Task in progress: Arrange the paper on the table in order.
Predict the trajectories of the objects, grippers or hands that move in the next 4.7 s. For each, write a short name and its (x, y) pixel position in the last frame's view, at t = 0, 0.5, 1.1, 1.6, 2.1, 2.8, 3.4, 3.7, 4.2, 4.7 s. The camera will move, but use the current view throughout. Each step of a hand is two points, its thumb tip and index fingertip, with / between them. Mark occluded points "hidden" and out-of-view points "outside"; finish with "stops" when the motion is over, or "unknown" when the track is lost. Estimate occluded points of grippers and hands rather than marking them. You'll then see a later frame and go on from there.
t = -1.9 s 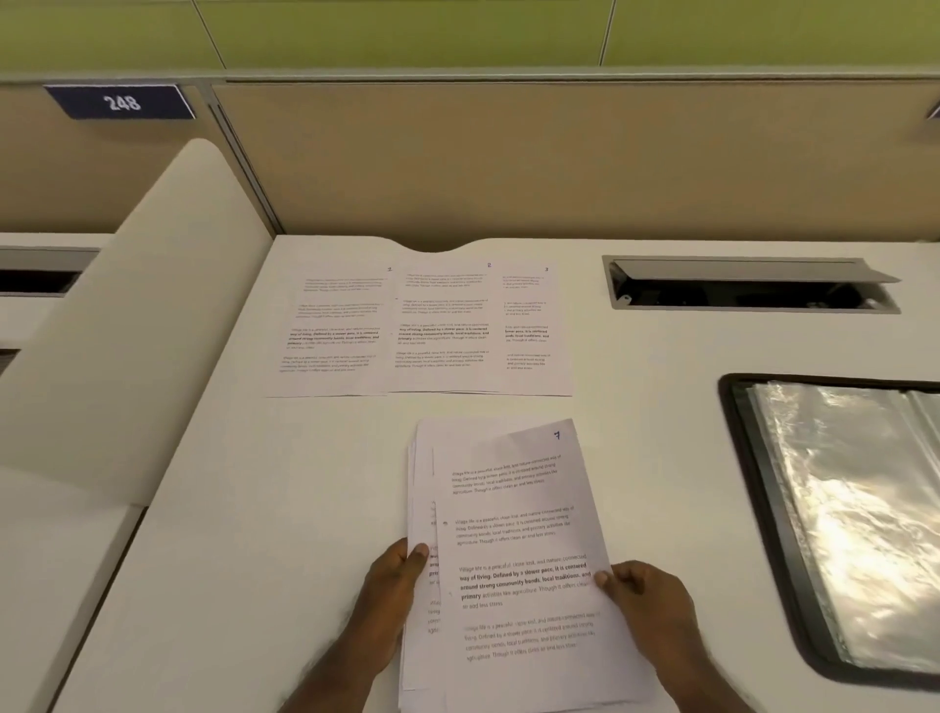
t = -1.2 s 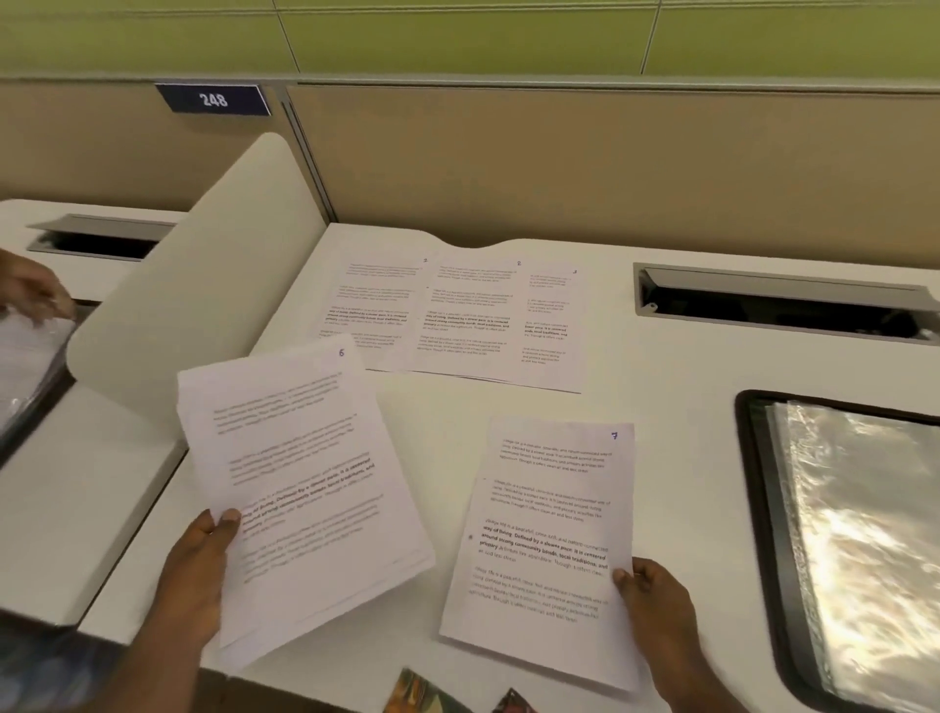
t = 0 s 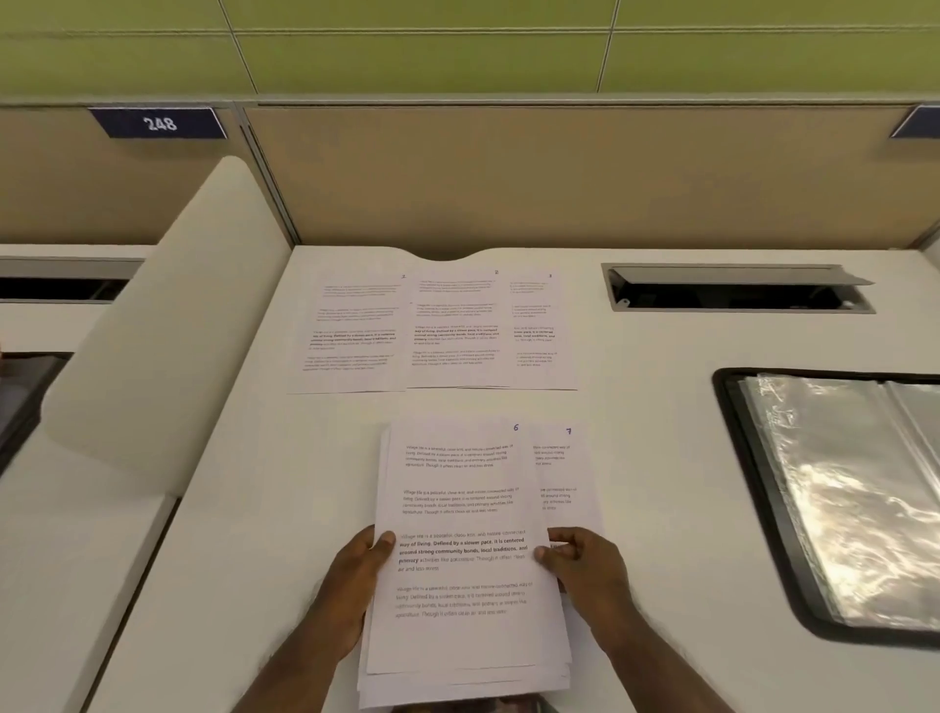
stack of printed sheets: (463, 566) (269, 498) (378, 511) (424, 558) (419, 570) (409, 566) (404, 563) (389, 560) (378, 552) (381, 549)
printed sheet numbered 6: (463, 547) (462, 526) (475, 517) (490, 488) stops
printed sheet numbered 9: hidden (265, 492) (368, 500) (408, 526) (412, 521) (588, 483) (689, 508) (672, 511) (659, 524) (654, 530)
printed sheet numbered 10: hidden hidden hidden hidden hidden (409, 565) (404, 562) (390, 559) (378, 552) (382, 549)
left hand: (391, 537)/(406, 537) (195, 506)/(207, 496) (302, 507)/(318, 498) (350, 540)/(368, 535) (348, 545)/(366, 538) (340, 557)/(356, 553) (337, 558)/(353, 551) (323, 554)/(339, 545) (312, 545)/(327, 540) (314, 542)/(330, 538)
right hand: (535, 556)/(543, 540) (537, 547)/(540, 547) (536, 515)/(534, 519) (491, 557)/(506, 541) (498, 558)/(500, 559) (672, 527)/(663, 527) (768, 537)/(769, 528) (744, 547)/(745, 539) (738, 572)/(736, 568) (731, 574)/(725, 572)

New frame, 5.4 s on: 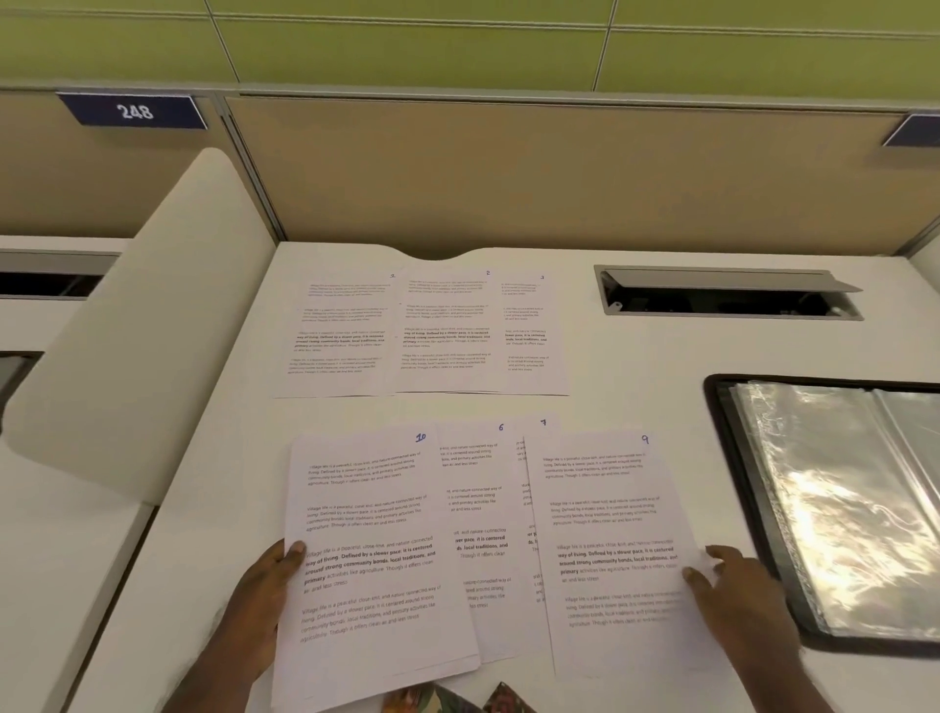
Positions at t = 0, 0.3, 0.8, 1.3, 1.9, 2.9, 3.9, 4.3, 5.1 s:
stack of printed sheets: (374, 559) (389, 555) (399, 567) (385, 562) (386, 556) (409, 564) (180, 538) (198, 514) (152, 546)
printed sheet numbered 7: (530, 515) (530, 515) (530, 515) (530, 515) (530, 515) (530, 515) (530, 515) (530, 515) (458, 527)
printed sheet numbered 6: (482, 537) (482, 537) (482, 537) (482, 537) (482, 537) (482, 537) (482, 537) (476, 523) (410, 524)
printed sheet numbered 9: (620, 551) (580, 499) stops
printed sheet numbered 10: (374, 556) (389, 550) (402, 560) (588, 538) (669, 604) (659, 594) stops
printed sheet numbered 5: hidden hidden hidden (384, 559) (386, 554) (412, 557) (402, 551) (395, 548) (314, 550)
printed sheet numbered 4: hidden hidden hidden hidden hidden hidden (180, 538) (198, 514) (152, 546)
left hand: (305, 546)/(321, 539) (317, 539)/(332, 531) (324, 545)/(341, 535) (316, 549)/(330, 540) (323, 546)/(336, 536) (338, 541)/(352, 531) (89, 514)/(128, 499) (71, 495)/(113, 473) (0, 535)/(71, 495)
right hand: (689, 572)/(706, 562) (548, 559)/(551, 549) (481, 581)/(485, 579) (676, 593)/(669, 589) (766, 639)/(777, 628) (490, 597)/(494, 579) (480, 581)/(489, 573) (435, 662)/(461, 576) (338, 653)/(357, 559)

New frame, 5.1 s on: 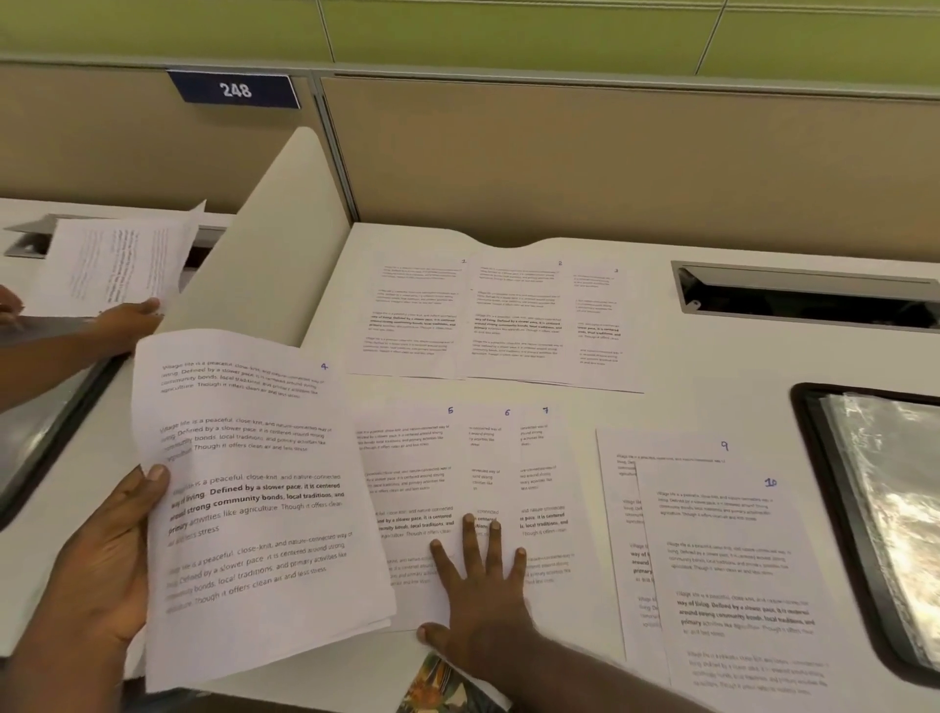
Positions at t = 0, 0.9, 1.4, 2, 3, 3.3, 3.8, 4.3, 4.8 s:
stack of printed sheets: (260, 503) (295, 480) (384, 470) (484, 507) hidden hidden hidden hidden hidden
printed sheet numbered 7: (543, 515) (518, 412) stops
printed sheet numbered 6: (492, 507) (454, 417) stops
printed sheet numbered 9: (639, 507) (638, 500) (647, 507) (723, 443) stops
printed sheet numbered 10: (746, 600) (734, 596) (738, 601) (739, 578) stops
printed sheet numbered 5: (411, 522) (393, 491) stops
printed sheet numbered 4: (260, 503) (295, 480) (384, 470) (487, 505) (647, 352) (639, 350) (636, 346) (643, 348) (643, 348)
printed sheet numbered 8: hidden hidden hidden hidden (460, 533) (459, 523) (469, 538) (510, 533) (589, 550)
left hand: (145, 479)/(189, 448) (200, 448)/(238, 411) (305, 423)/(324, 397) (421, 459)/(442, 443) (397, 518)/(391, 508) (401, 514)/(392, 506) (416, 517)/(424, 504) (480, 506)/(495, 492) (507, 525)/(516, 521)
right hand: (415, 623)/(433, 536) (552, 573)/(575, 543) (640, 624)/(678, 574) (555, 535)/(562, 510) (708, 376)/(707, 384) (694, 363)/(696, 373) (684, 362)/(690, 354) (575, 542)/(572, 522) (652, 563)/(648, 555)

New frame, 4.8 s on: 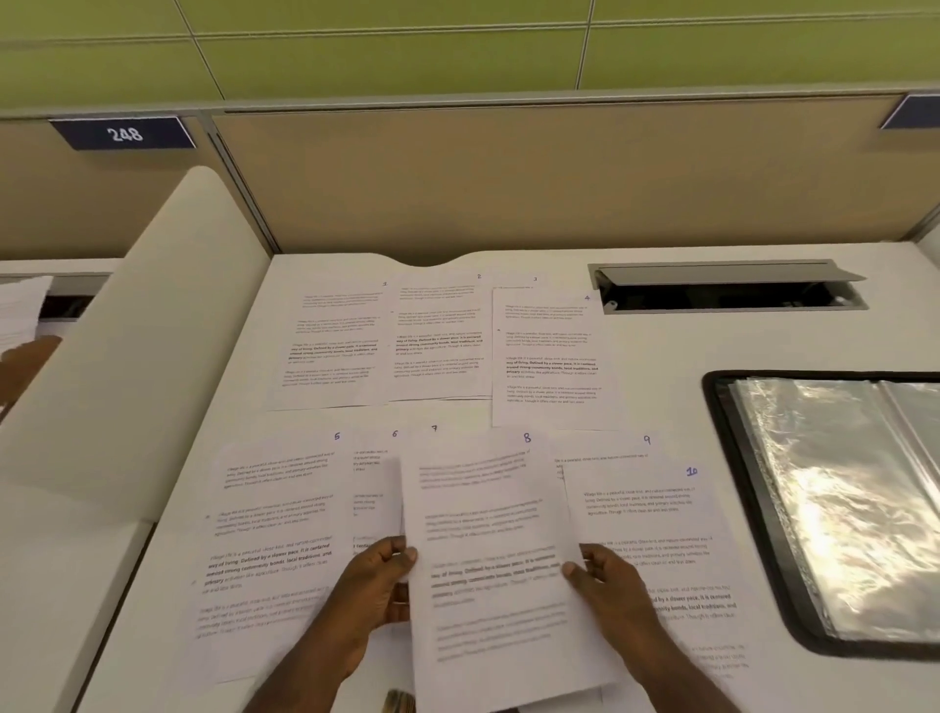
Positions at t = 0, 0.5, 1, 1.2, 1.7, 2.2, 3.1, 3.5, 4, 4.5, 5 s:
printed sheet numbered 7: (426, 432) (426, 432) (414, 495) (413, 494) (413, 485) (424, 431) stops
printed sheet numbered 9: (602, 451) (602, 451) (602, 451) (602, 451) (602, 451) (602, 451) (582, 455) (582, 456) (570, 491) (576, 455) (573, 451)
printed sheet numbered 10: (668, 581) (668, 581) (668, 581) (668, 581) (668, 581) (668, 581) (654, 582) (645, 581) (648, 577) (621, 577) (591, 565)
printed sheet numbered 8: (502, 566) (502, 580) (498, 569) (494, 567) (488, 561) (476, 567) stops
left hand: (416, 553)/(428, 546) (436, 574)/(438, 537) (420, 579)/(409, 527) (413, 576)/(407, 528) (412, 571)/(403, 524) (427, 592)/(409, 529) (433, 603)/(406, 524) (434, 601)/(407, 523) (450, 601)/(429, 525) (489, 635)/(483, 546) (486, 627)/(484, 547)
right hand: (568, 571)/(562, 563) (567, 579)/(567, 570) (564, 569)/(568, 558) (556, 566)/(559, 554) (550, 559)/(556, 543) (541, 558)/(554, 532) (580, 610)/(630, 555) (586, 601)/(626, 556) (608, 593)/(615, 540) (580, 591)/(588, 540) (562, 574)/(564, 524)

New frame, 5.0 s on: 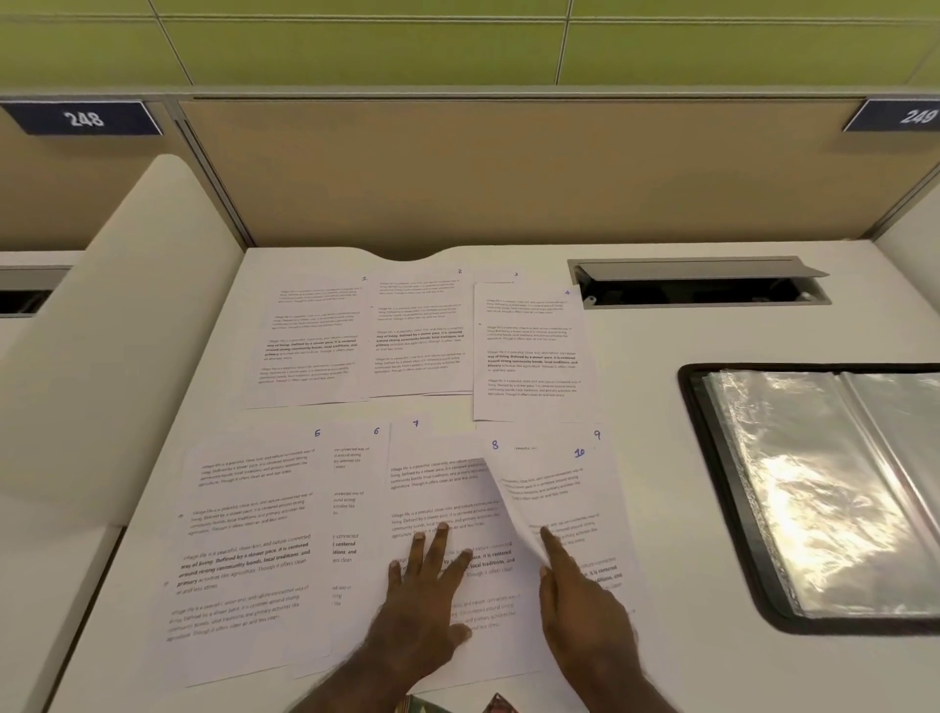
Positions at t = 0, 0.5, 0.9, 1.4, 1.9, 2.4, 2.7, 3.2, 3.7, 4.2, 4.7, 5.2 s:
printed sheet numbered 9: (555, 444) (543, 486) (537, 500) (559, 446) (563, 442) stops
printed sheet numbered 10: (573, 556) (627, 584) (623, 588) (599, 575) (601, 578) (621, 584) stops
printed sheet numbered 1: (310, 340) (310, 340) (310, 340) (310, 340) (310, 340) (310, 340) (310, 340) (310, 340) (309, 338) (291, 326) (322, 319) (541, 413)
left hand: (470, 621)/(468, 541) (466, 619)/(467, 542) (466, 616)/(468, 543) (467, 614)/(468, 541) (469, 606)/(466, 534) (478, 586)/(467, 526) (432, 533)/(417, 483) (283, 411)/(254, 389) (283, 391)/(249, 390) (242, 376)/(240, 373) (278, 392)/(257, 382) (513, 505)/(481, 479)
right hand: (544, 565)/(546, 517) (550, 586)/(583, 538) (536, 602)/(544, 556) (532, 611)/(528, 561) (530, 614)/(520, 560) (574, 583)/(562, 579) (535, 513)/(530, 472) (354, 426)/(358, 387) (320, 426)/(328, 392) (316, 413)/(322, 382) (376, 362)/(395, 352) (610, 448)/(597, 429)

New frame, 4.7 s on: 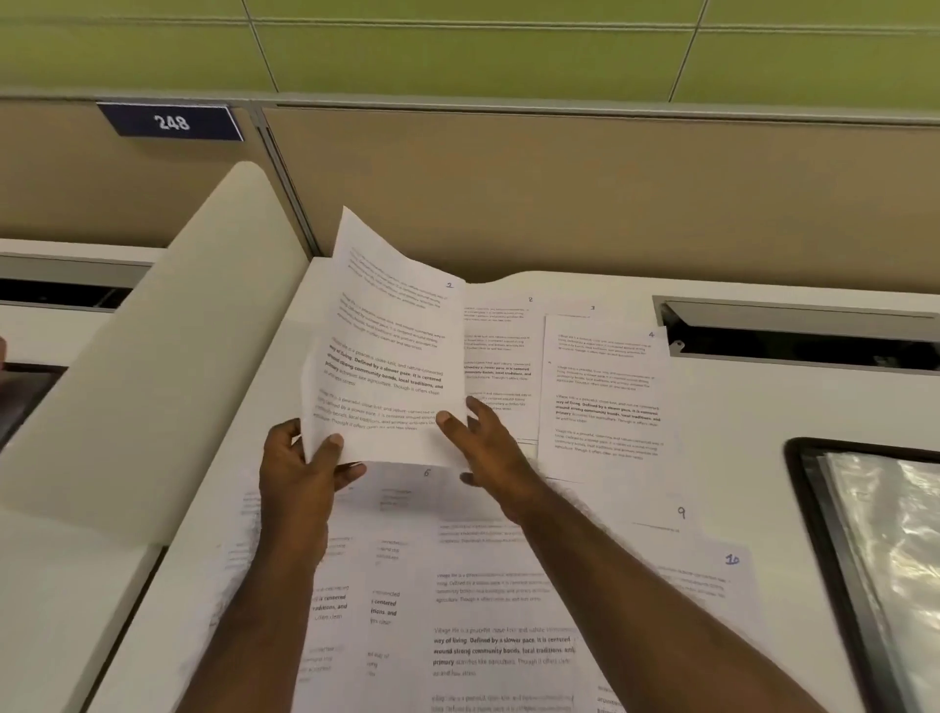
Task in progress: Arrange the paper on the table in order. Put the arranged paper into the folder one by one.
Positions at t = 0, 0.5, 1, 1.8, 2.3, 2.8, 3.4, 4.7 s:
printed sheet numbered 1: (388, 356) (639, 501) (821, 577) outside outside outside outside outside
black folder with clear plastic sleeves: (884, 573) (884, 573) (884, 573) outside outside outside outside outside
left hand: (334, 436)/(312, 421) (595, 616)/(556, 573) (742, 706)/(738, 692) (903, 681)/(860, 660) (873, 650)/(850, 642) (810, 672)/(824, 688) outside/(797, 673) outside
right hand: (442, 413)/(461, 395) (715, 552)/(700, 524) (914, 651)/(890, 620) outside outside outside outside outside

